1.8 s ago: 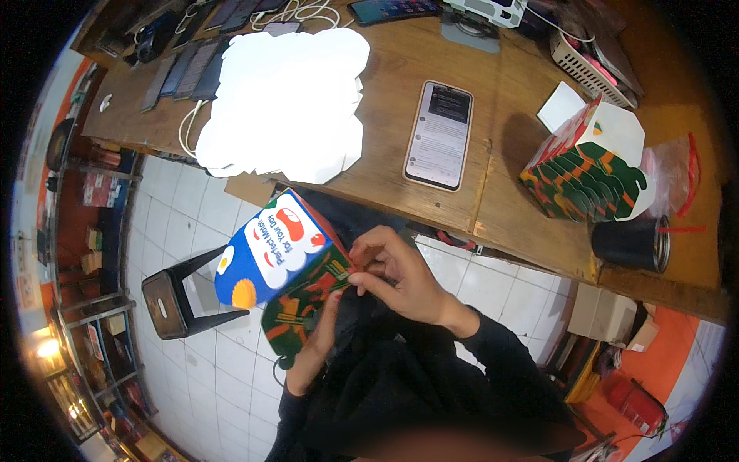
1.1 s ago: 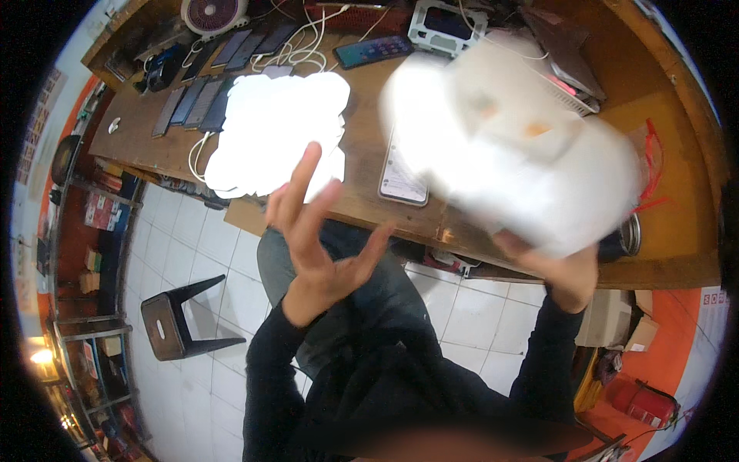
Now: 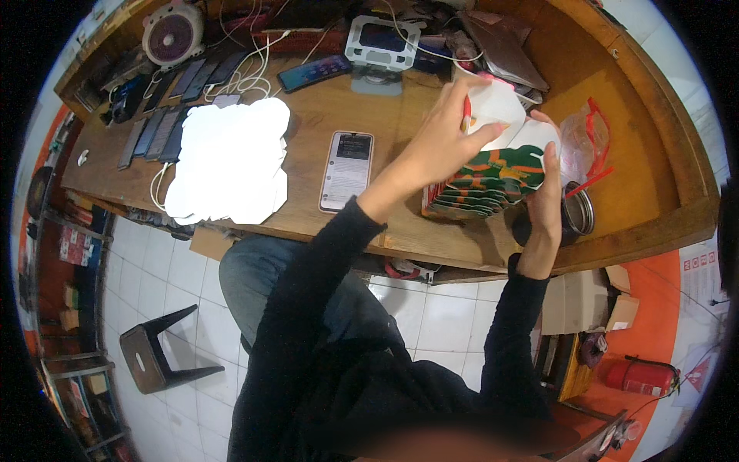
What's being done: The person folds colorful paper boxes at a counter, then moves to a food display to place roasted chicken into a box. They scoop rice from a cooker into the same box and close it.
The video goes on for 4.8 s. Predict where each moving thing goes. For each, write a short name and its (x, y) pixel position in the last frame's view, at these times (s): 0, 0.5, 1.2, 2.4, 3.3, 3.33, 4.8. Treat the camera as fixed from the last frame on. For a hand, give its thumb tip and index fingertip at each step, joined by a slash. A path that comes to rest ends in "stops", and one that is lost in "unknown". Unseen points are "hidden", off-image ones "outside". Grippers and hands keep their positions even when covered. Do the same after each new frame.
colorful paper food box: (503, 133) (493, 150) (484, 155) stops
colorful paper food box: hidden hidden (222, 164) (141, 218) (226, 294) (228, 294) (195, 302)
left hand: (492, 126)/(482, 83) (471, 152)/(478, 110) (300, 211)/(299, 181) (153, 341)/(128, 297) (198, 360)/(224, 272) (217, 362)/(230, 271) (197, 342)/(190, 332)
right hand: (542, 141)/(534, 119) (530, 168)/(520, 147) (559, 220)/(570, 181) (178, 319)/(150, 271) (229, 268)/(229, 237) (233, 265)/(233, 235) (242, 360)/(230, 353)

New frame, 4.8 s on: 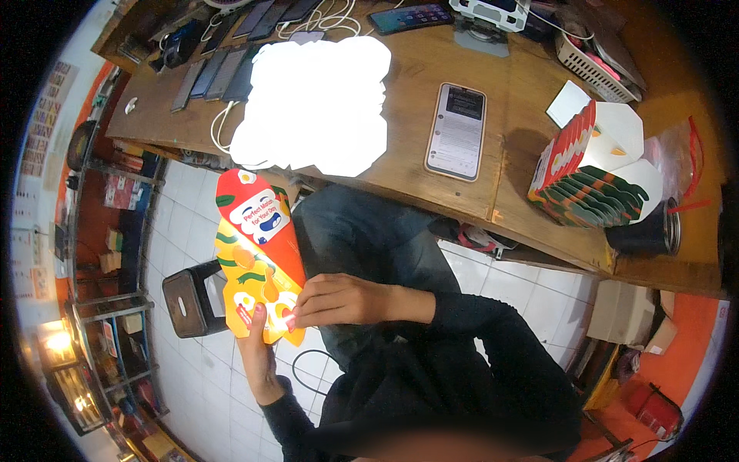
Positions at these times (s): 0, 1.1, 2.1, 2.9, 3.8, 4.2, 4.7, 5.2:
colorful paper food box: (260, 260) (227, 282) (317, 284) (374, 287) (382, 303) (394, 293) (397, 296) (403, 304)
left hand: (256, 304)/(247, 290) (265, 326)/(253, 302) (321, 338)/(301, 313) (369, 297)/(364, 270) (380, 299)/(381, 281) (388, 288)/(394, 281) (387, 291)/(396, 294) (403, 306)/(410, 302)
right hand: (308, 328)/(296, 321) (295, 323)/(297, 301) (312, 295)/(293, 242) (413, 293)/(393, 282) (420, 302)/(406, 284) (416, 272)/(397, 250) (407, 275)/(385, 259) (389, 308)/(377, 244)

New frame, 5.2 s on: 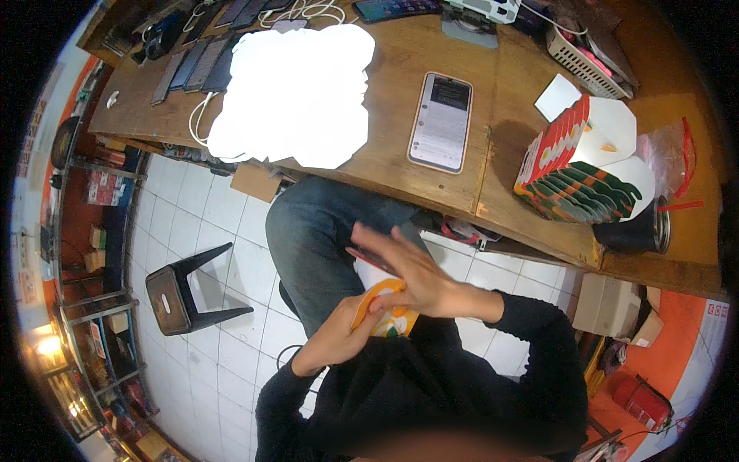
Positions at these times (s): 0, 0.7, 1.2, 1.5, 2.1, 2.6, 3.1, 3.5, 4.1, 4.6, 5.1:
colorful paper food box: (385, 300) (351, 278) (343, 285) (342, 249) (311, 285) (340, 272) (344, 287) (371, 285) (365, 271) (377, 277) (376, 288)
left hand: (385, 302)/(392, 297) (322, 277)/(336, 272) (314, 277)/(334, 273) (288, 299)/(329, 262) (313, 357)/(304, 301) (336, 330)/(340, 290) (323, 310)/(345, 283) (350, 284)/(362, 270) (368, 269)/(368, 256) (374, 268)/(378, 257) (368, 275)/(374, 266)
right hand: (371, 304)/(358, 238) (364, 319)/(352, 313) (366, 319)/(352, 297) (366, 294)/(363, 219) (325, 345)/(299, 309) (364, 260)/(369, 242) (377, 279)/(366, 252) (403, 268)/(396, 248) (402, 255)/(397, 243) (418, 269)/(401, 253) (415, 280)/(394, 266)

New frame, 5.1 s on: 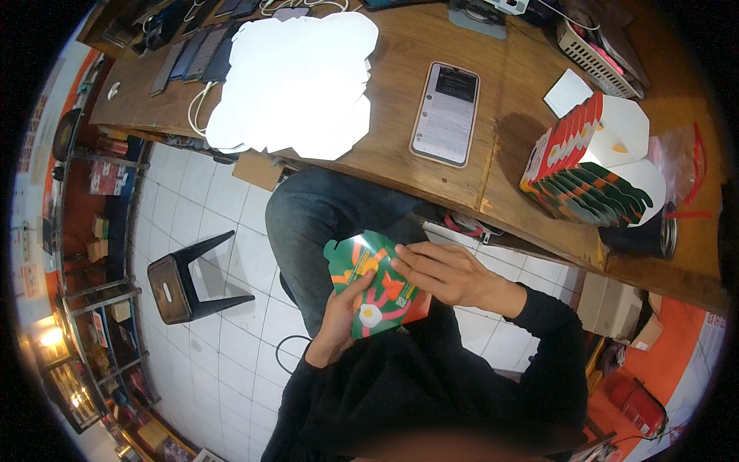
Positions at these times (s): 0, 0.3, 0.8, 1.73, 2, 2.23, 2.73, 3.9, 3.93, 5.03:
colorful paper food box: (375, 283) (373, 284) (372, 275) (367, 256) (358, 245) (355, 246) (330, 246) (234, 269) (237, 265) (247, 283)
pile of flat white box blanks: (296, 85) (296, 85) (296, 85) (296, 85) (296, 85) (296, 85) (296, 85) (367, 95) (367, 94) (338, 94)
left hand: (367, 269)/(374, 259) (365, 273)/(372, 263) (363, 263)/(371, 251) (340, 244)/(354, 242) (344, 247)/(351, 238) (349, 249)/(353, 236) (348, 273)/(351, 257) (257, 281)/(255, 275) (260, 278)/(258, 272) (282, 302)/(271, 277)
right hand: (415, 276)/(393, 261) (423, 287)/(401, 270) (402, 256)/(396, 239) (380, 300)/(360, 292) (375, 287)/(373, 278) (375, 271)/(392, 275) (379, 270)/(389, 269) (381, 44)/(390, 25) (383, 38)/(387, 17) (268, 293)/(251, 287)

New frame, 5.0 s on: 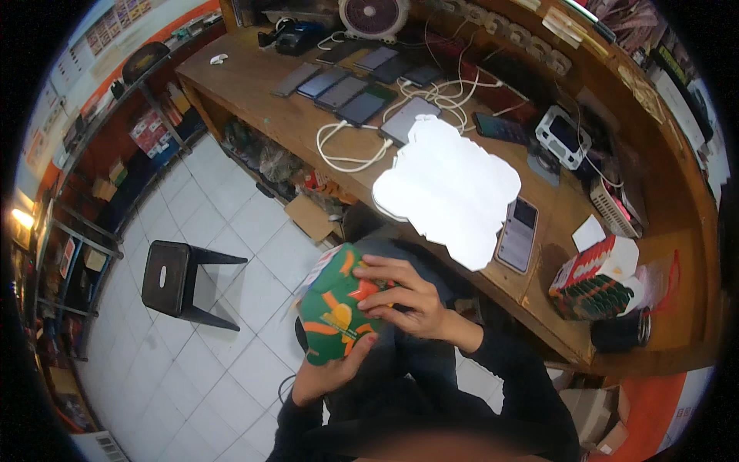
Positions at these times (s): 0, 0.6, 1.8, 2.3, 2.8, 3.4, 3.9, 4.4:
colorful paper food box: (339, 305) (373, 326) (668, 262) (631, 260) (639, 267) (626, 272) stops
left hand: (367, 332)/(362, 308) (373, 332)/(380, 322) (586, 293)/(607, 254) (607, 270)/(614, 220) (631, 256)/(638, 224) (616, 263)/(624, 233) (595, 234)/(594, 217) (475, 221)/(475, 210)
right hand: (367, 318)/(360, 307) (391, 356)/(387, 356) (653, 292)/(679, 259) (643, 308)/(648, 257) (656, 283)/(646, 254) (642, 294)/(632, 267) (642, 315)/(650, 300) (517, 251)/(529, 233)

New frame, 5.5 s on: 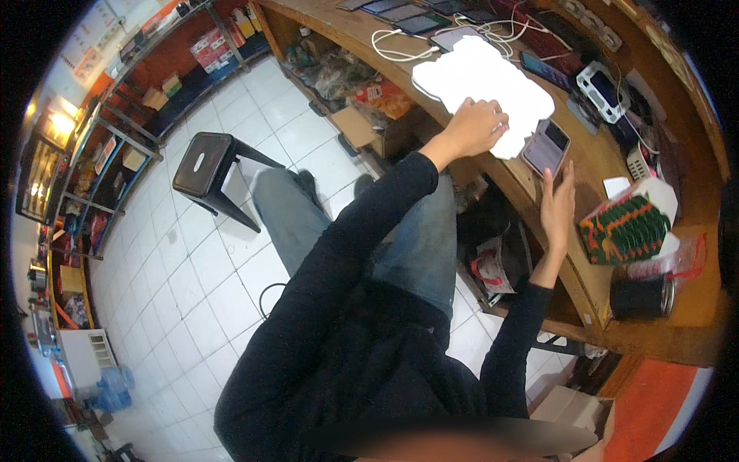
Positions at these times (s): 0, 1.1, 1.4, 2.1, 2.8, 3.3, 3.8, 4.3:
left hand: (503, 132)/(503, 128) (387, 26)/(398, 36) (330, 33)/(340, 37) outside outside outside outside outside
right hand: (548, 170)/(572, 164) (571, 182)/(580, 181) (507, 40)/(510, 36) outside outside outside outside outside

